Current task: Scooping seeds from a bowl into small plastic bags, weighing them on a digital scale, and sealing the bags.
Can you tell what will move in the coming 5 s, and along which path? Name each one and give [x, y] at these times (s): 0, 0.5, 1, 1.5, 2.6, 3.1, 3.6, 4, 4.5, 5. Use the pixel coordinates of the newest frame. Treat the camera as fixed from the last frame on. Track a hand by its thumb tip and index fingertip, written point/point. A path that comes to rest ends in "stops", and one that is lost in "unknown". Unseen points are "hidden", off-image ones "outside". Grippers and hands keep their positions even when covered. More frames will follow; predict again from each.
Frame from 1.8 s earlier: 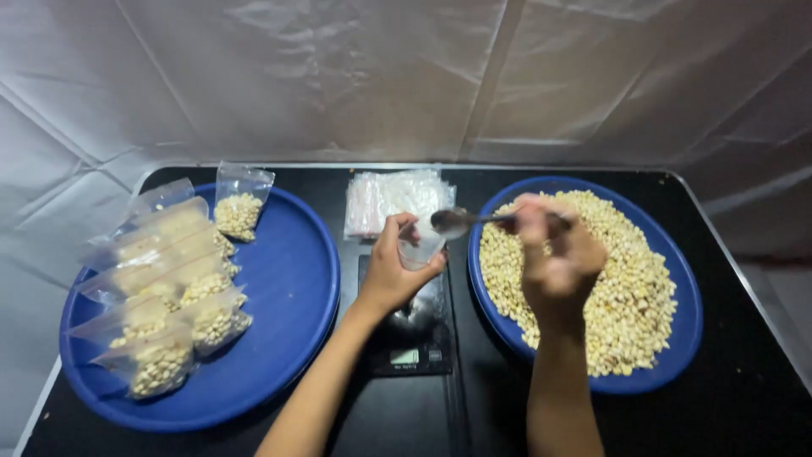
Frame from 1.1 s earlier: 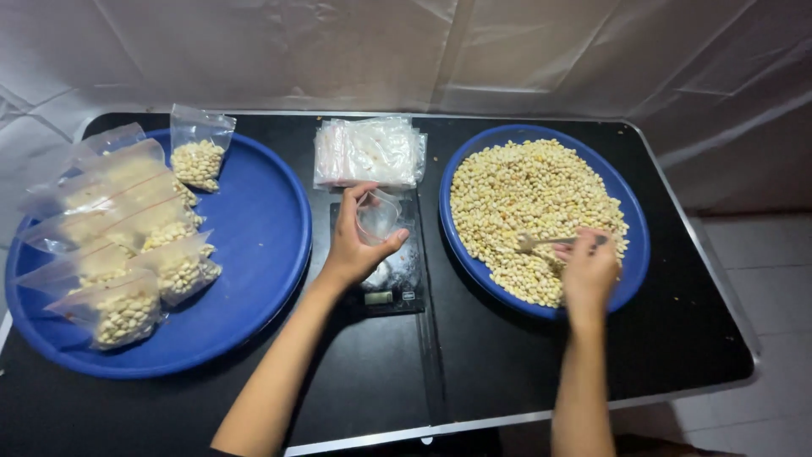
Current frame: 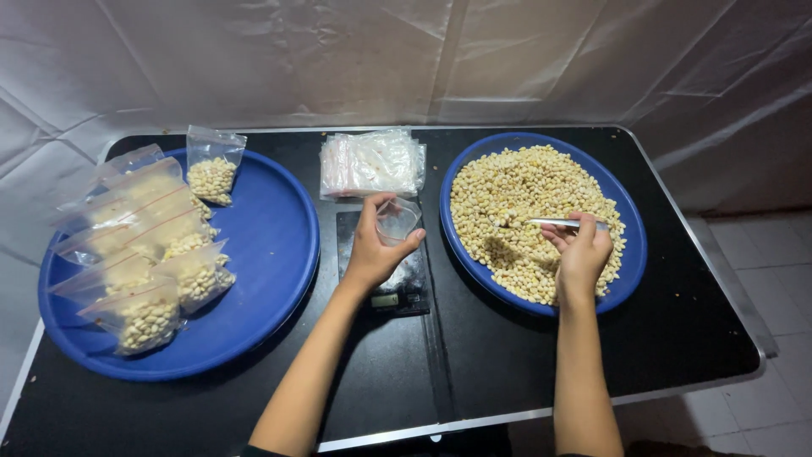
metal spoon: [548, 221] [470, 189] [427, 207] [467, 183] [438, 198] [431, 218] [502, 203] [593, 240] [547, 234] [557, 232]
small clear zip bag of seeds: [397, 226] [400, 225] [399, 225] [397, 229] [400, 227] [398, 230] [394, 232] [371, 236] [381, 241] [378, 236]
left hand: [425, 233]/[394, 197] [424, 239]/[394, 196] [428, 239]/[395, 195] [421, 231]/[400, 195] [416, 232]/[406, 205] [419, 232]/[409, 198] [421, 243]/[393, 193] [400, 249]/[367, 191] [412, 266]/[373, 202] [404, 244]/[374, 202]
right hand: [587, 215]/[573, 215] [516, 170]/[499, 175] [446, 189]/[436, 195] [518, 173]/[498, 174] [462, 202]/[446, 198] [450, 231]/[435, 226] [510, 206]/[506, 205] [638, 221]/[621, 225] [577, 223]/[566, 224] [606, 220]/[590, 224]

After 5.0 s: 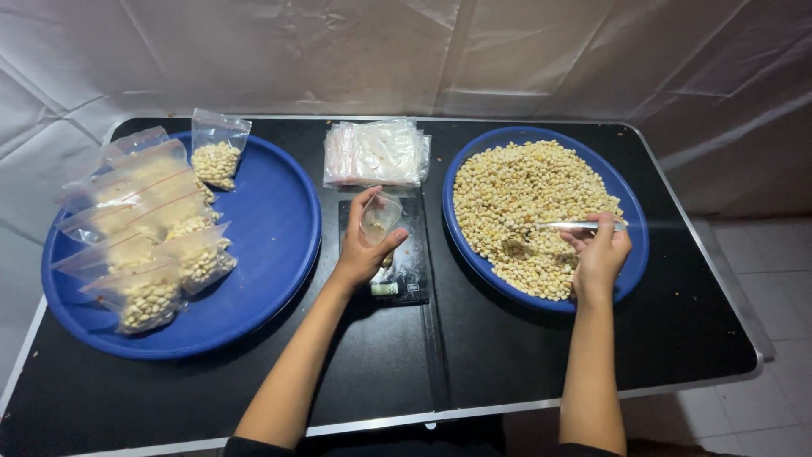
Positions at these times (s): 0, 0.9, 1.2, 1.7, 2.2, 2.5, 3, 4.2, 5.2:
metal spoon: [558, 226] [466, 190] [412, 209] [541, 197] [528, 230] [540, 232] [550, 229] [439, 208] [521, 263]
small clear zip bag of seeds: [379, 222] [397, 216] [394, 217] [387, 222] [379, 230] stops
left hand: [405, 231]/[376, 188] [426, 238]/[391, 183] [425, 236]/[390, 183] [417, 246]/[382, 186] [406, 257]/[365, 193] [409, 254]/[364, 190] [405, 256]/[357, 192] [410, 251]/[367, 194] [369, 241]/[363, 198]
right hand: [608, 215]/[591, 218] [514, 164]/[496, 174] [422, 202]/[420, 204] [596, 179]/[576, 185] [554, 221]/[537, 222] [584, 226]/[557, 227] [602, 223]/[571, 224] [458, 215]/[447, 209] [532, 253]/[527, 256]

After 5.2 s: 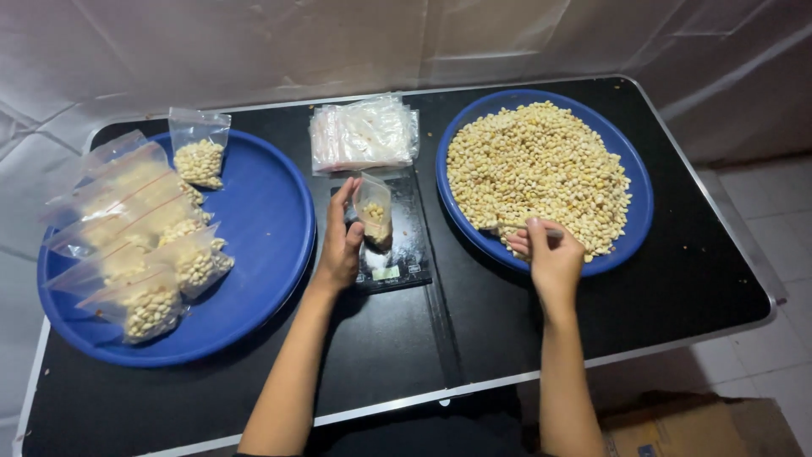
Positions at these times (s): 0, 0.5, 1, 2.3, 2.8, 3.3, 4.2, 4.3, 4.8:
metal spoon: [523, 231] [538, 214] [478, 195] [551, 224] [508, 216] [529, 206] [423, 204] [402, 218] [514, 195]
small clear zip bag of seeds: [373, 212] [374, 210] [372, 209] [370, 213] [372, 210] [384, 207] stops
left hand: [363, 225]/[353, 180] [392, 241]/[358, 186] [390, 232]/[360, 186] [361, 228]/[357, 182] [389, 243]/[354, 183] [401, 223]/[369, 174] [409, 224]/[378, 172] [410, 227]/[378, 172] [412, 239]/[373, 175]
right hand: [532, 220]/[528, 223] [566, 215]/[553, 211] [520, 193]/[501, 193] [566, 216]/[569, 219] [514, 209]/[510, 211] [552, 207]/[539, 205] [440, 211]/[432, 211] [406, 233]/[400, 226] [532, 188]/[520, 201]

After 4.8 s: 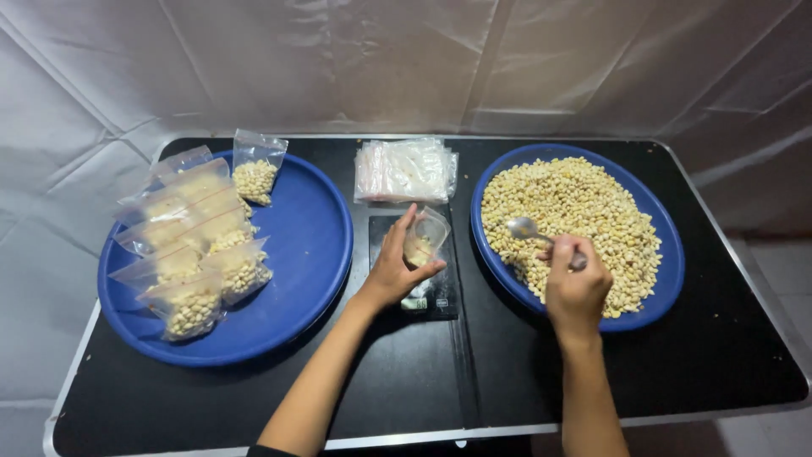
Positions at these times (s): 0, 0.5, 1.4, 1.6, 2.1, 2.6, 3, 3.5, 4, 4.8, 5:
metal spoon: [548, 240] [547, 245] [568, 251] [570, 255] [572, 256] [577, 253] [519, 222] [463, 224] [458, 228] [464, 226] [464, 226]
small clear zip bag of seeds: [424, 240] [415, 238] [413, 238] [413, 243] stops
left hand: [444, 271]/[413, 207] [433, 258]/[406, 207] [420, 264]/[394, 207] [412, 271]/[386, 216] [394, 275]/[372, 222] [400, 271]/[379, 219] [403, 269]/[385, 219] [410, 265]/[389, 216] [412, 265]/[391, 216] [400, 265]/[390, 216] [399, 265]/[389, 217]
right hand: [567, 235]/[553, 246] [569, 236]/[550, 244] [615, 243]/[584, 250] [616, 244]/[583, 252] [621, 248]/[589, 254] [629, 248]/[598, 253] [574, 196]/[541, 215] [494, 199]/[471, 224] [488, 209]/[463, 232] [500, 206]/[472, 229] [500, 206]/[473, 229]

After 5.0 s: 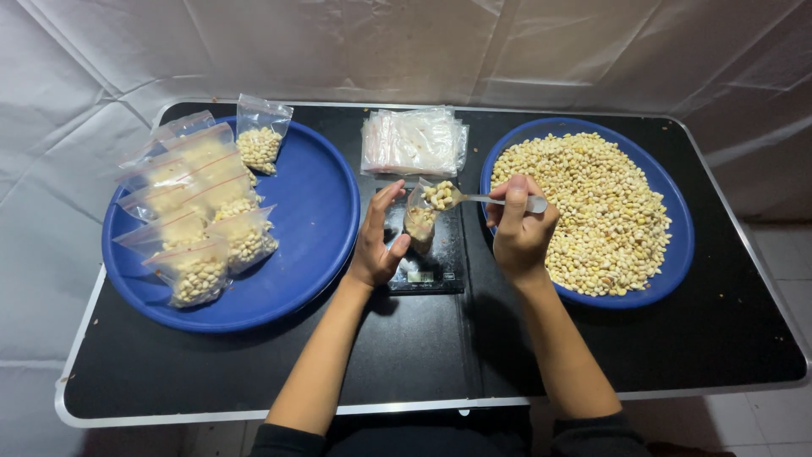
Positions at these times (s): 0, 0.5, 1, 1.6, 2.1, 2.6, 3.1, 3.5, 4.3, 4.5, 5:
metal spoon: [480, 198] [513, 193] [583, 229] [579, 262] stops
small clear zip bag of seeds: [420, 220] [420, 220] [420, 220] [423, 217] [430, 218] [434, 222] [432, 226] [430, 229] [432, 236] stops
left hand: [410, 236]/[401, 188] [417, 237]/[404, 187] [400, 222]/[398, 184] [411, 185]/[421, 171] [416, 191]/[423, 177] [425, 193]/[437, 180] [417, 211]/[418, 204] [409, 213]/[409, 212] [425, 226]/[424, 224] [431, 230]/[430, 228] [432, 227]/[430, 228]
right hand: [519, 177]/[488, 201] [567, 172]/[534, 191] [605, 219]/[595, 236] [451, 257]/[455, 239] [442, 225]/[451, 213] [458, 222]/[472, 216] [461, 216]/[480, 208] [462, 218]/[483, 209] [440, 229]/[472, 203] stops

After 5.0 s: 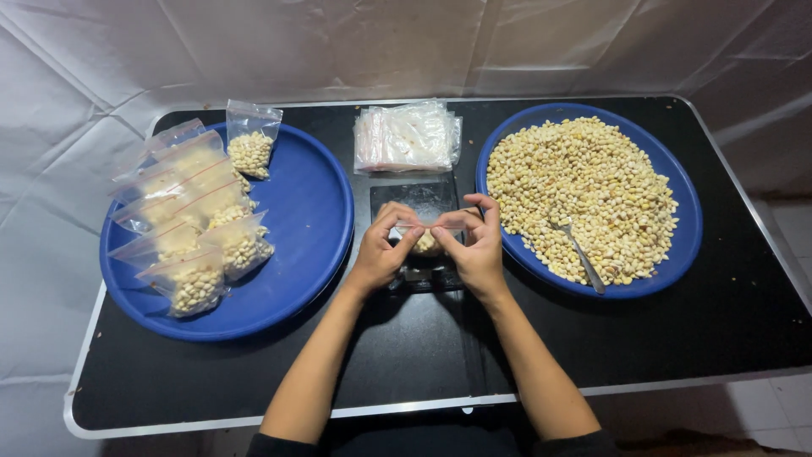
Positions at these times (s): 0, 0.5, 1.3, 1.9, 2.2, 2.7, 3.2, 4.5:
small clear zip bag of seeds: [426, 239] [425, 235] [397, 230] [208, 290] [209, 290] [218, 290] [213, 287] [210, 294]
left hand: [423, 228]/[421, 228] [412, 224]/[407, 225] [378, 214]/[374, 213] [164, 289]/[156, 288] [158, 288]/[155, 288] [192, 284]/[183, 284] [185, 298]/[150, 289] [387, 140]/[389, 143]
right hand: [430, 233]/[466, 199] [449, 223]/[487, 194] [473, 213]/[503, 199] [505, 196]/[521, 192] [505, 198]/[516, 194] [505, 198]/[512, 195] [504, 198]/[512, 197] [493, 204]/[498, 224]

